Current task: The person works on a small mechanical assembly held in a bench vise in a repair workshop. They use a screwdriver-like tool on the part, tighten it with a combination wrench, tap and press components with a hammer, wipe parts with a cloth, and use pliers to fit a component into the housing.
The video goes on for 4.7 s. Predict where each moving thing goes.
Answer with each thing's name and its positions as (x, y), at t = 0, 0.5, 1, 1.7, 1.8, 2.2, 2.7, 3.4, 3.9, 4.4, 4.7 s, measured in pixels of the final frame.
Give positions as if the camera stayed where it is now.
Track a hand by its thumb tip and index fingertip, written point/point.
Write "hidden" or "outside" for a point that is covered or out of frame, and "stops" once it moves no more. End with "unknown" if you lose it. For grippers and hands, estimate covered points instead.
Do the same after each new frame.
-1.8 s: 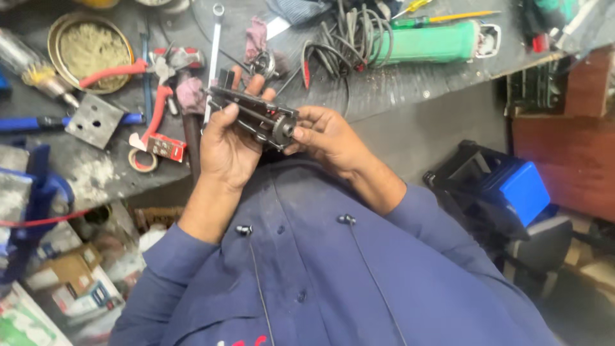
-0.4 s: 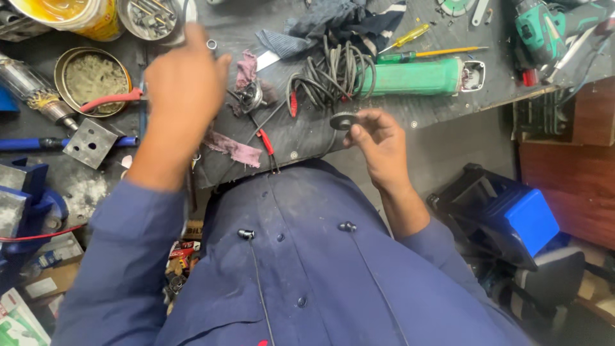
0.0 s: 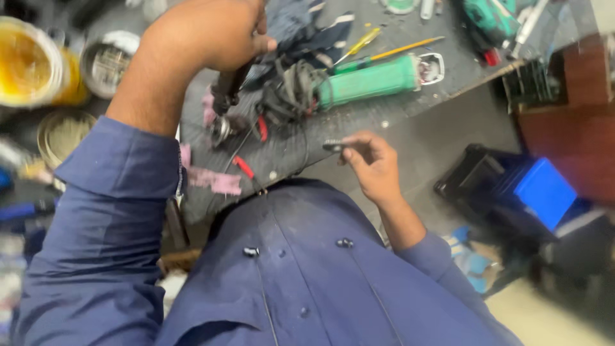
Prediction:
round steel gear: (335, 146) (388, 199) (392, 169) (305, 163) (295, 189) (227, 336) (208, 292) hidden hidden hidden hidden
blue-grey cloth: (286, 29) hidden hidden (268, 18) (229, 24) (150, 263) (131, 220) (284, 207) (267, 183) (274, 179) (280, 170)
right hand: (345, 153)/(347, 143) (387, 210)/(390, 203) (389, 178)/(392, 170) (327, 159)/(318, 173) (319, 187)/(309, 204) (261, 325)/outside (247, 268)/(233, 290) (294, 193)/(294, 213) (269, 190)/(272, 154) (284, 169)/(289, 167) (289, 168)/(295, 164)

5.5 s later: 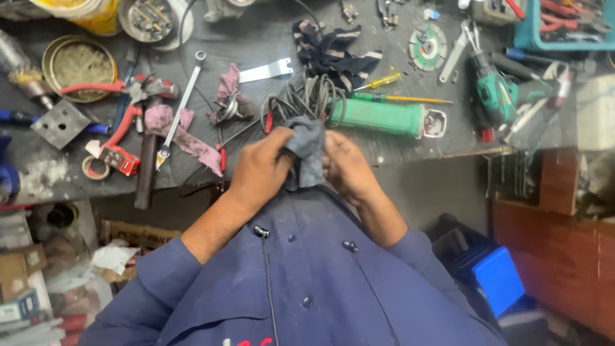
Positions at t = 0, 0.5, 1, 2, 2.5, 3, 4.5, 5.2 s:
round steel gear: hidden (384, 75) (349, 44) hidden hidden hidden hidden hidden
blue-grey cloth: (306, 149) (202, 107) (187, 108) (181, 124) stops
silver bearing housing: (231, 106) (228, 106) (225, 106) (81, 149) outside outside outside outside
short steel spindle shaft: hidden hidden hidden (54, 151) outside outside outside outside
red-headed hammer with dark handle: (151, 144) (151, 144) (151, 144) (151, 144) (151, 144) (151, 144) (152, 144) (178, 113)
left hand: (291, 150)/(291, 135) (198, 132)/(179, 110) (195, 134)/(184, 124) (92, 168)/(81, 124) (9, 196)/outside outside outside outside
right hand: (326, 140)/(312, 139) (378, 84)/(381, 69) (242, 137)/(227, 93) (82, 172)/(25, 123) unknown

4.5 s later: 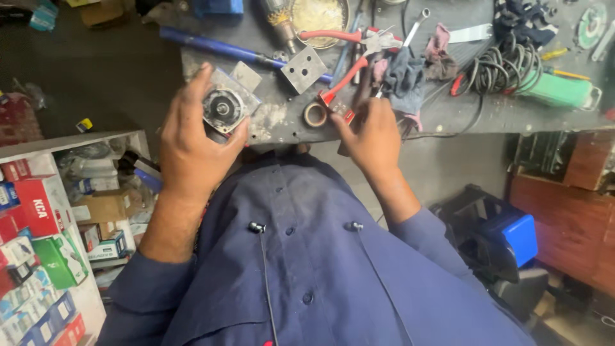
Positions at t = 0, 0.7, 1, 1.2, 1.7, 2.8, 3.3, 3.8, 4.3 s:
silver bearing housing: (223, 108) (223, 107) (222, 106) (220, 107) (215, 108) (214, 114) (217, 108) (169, 112) (202, 116)
red-headed hammer with dark handle: (363, 94) (398, 67) (438, 35) (458, 46) (282, 105) (262, 111) (282, 112) (346, 91) (421, 80)
left hand: (240, 121)/(204, 70) (245, 119)/(190, 64) (247, 117)/(190, 60) (246, 119)/(187, 59) (248, 119)/(164, 55) (248, 117)/(149, 51) (249, 120)/(152, 54) (203, 126)/(116, 70) (228, 118)/(224, 105)
right hand: (327, 121)/(356, 108) (401, 90)/(395, 72) (418, 82)/(430, 71) (414, 94)/(432, 75) (306, 138)/(306, 103) (285, 143)/(282, 104) (287, 144)/(287, 107) (345, 119)/(354, 93) (408, 107)/(428, 87)

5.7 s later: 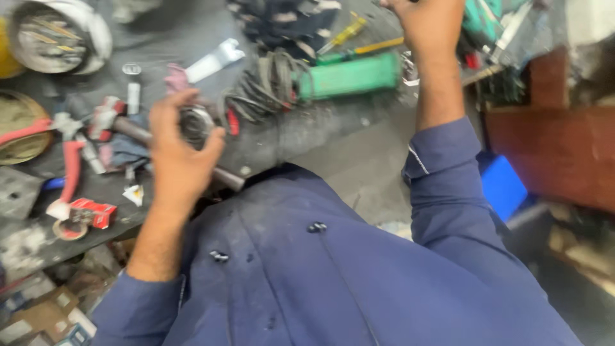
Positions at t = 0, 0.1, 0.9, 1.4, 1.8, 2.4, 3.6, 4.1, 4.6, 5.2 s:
silver bearing housing: (195, 126) (193, 124) (200, 125) (198, 126) (202, 124) (196, 151) (78, 213) outside outside outside
short steel spindle shaft: hidden (431, 28) (424, 65) (396, 51) (367, 36) (308, 6) hidden hidden hidden hidden
left hand: (219, 134)/(195, 98) (218, 129)/(194, 99) (223, 127)/(200, 102) (222, 128)/(199, 103) (227, 128)/(187, 97) (230, 159)/(147, 130) unknown
right hand: (384, 5)/outside (431, 41)/(442, 26) (435, 74)/(431, 68) (425, 69)/(432, 71) (438, 32)/(451, 41) (296, 97)/(285, 91) (95, 207)/(77, 210) outside outside outside

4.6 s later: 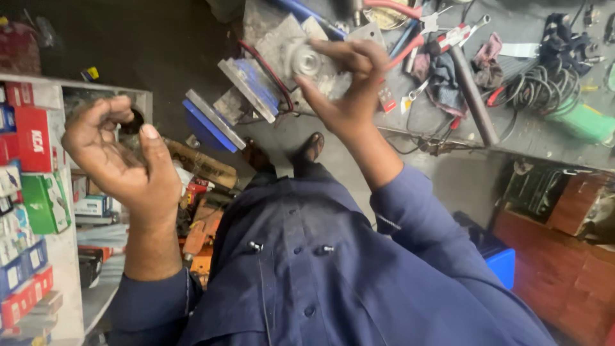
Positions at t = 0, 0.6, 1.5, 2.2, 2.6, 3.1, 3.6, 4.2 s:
blue-grey cloth: (445, 85) (445, 85) (445, 85) (445, 85) (474, 88) (443, 93) stops
silver bearing housing: (306, 62) (309, 61) (352, 117) (447, 144) (463, 130) (460, 118) (473, 142) (317, 68)
cylindrical steel socket: (132, 121) (135, 122) hidden hidden hidden hidden hidden outside
left hand: (149, 125)/(107, 112) (170, 122)/(131, 104) (314, 154)/(287, 104) (434, 111)/(457, 82) (487, 110)/(484, 106) (458, 148)/(476, 118) (471, 163)/(506, 118) (329, 97)/(328, 41)
right hand: (299, 77)/(345, 39) (299, 75)/(359, 41) (380, 127)/(354, 88) (468, 156)/(442, 132) (479, 144)/(461, 120) (474, 127)/(454, 111) (486, 140)/(462, 126) (411, 68)/(416, 20)

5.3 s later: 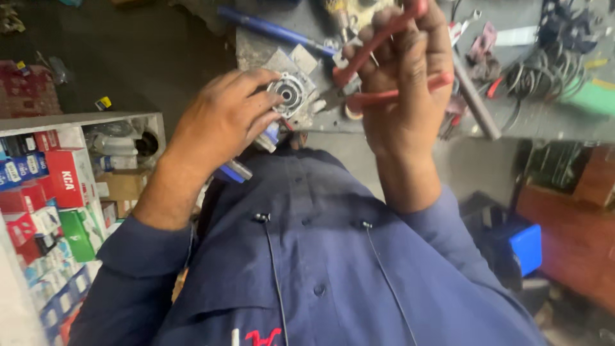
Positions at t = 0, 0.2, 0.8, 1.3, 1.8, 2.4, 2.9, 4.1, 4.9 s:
red-handled circlip pliers: (365, 82) (350, 81) (337, 85) (324, 92) (313, 96) (319, 88) (319, 82) (317, 81) (314, 89)
left hand: (279, 120)/(280, 97) (277, 118)/(277, 99) (276, 118)/(277, 98) (277, 119)/(276, 98) (278, 119)/(277, 101) (275, 108)/(281, 93) (286, 98)/(285, 91) (277, 113)/(279, 94) (277, 116)/(279, 99)
right hand: (424, 45)/(414, 9) (422, 61)/(396, 19) (431, 113)/(371, 27) (345, 110)/(349, 38) (324, 104)/(326, 55) (331, 73)/(326, 31) (328, 57)/(321, 23) (378, 112)/outside (334, 96)/(317, 25)

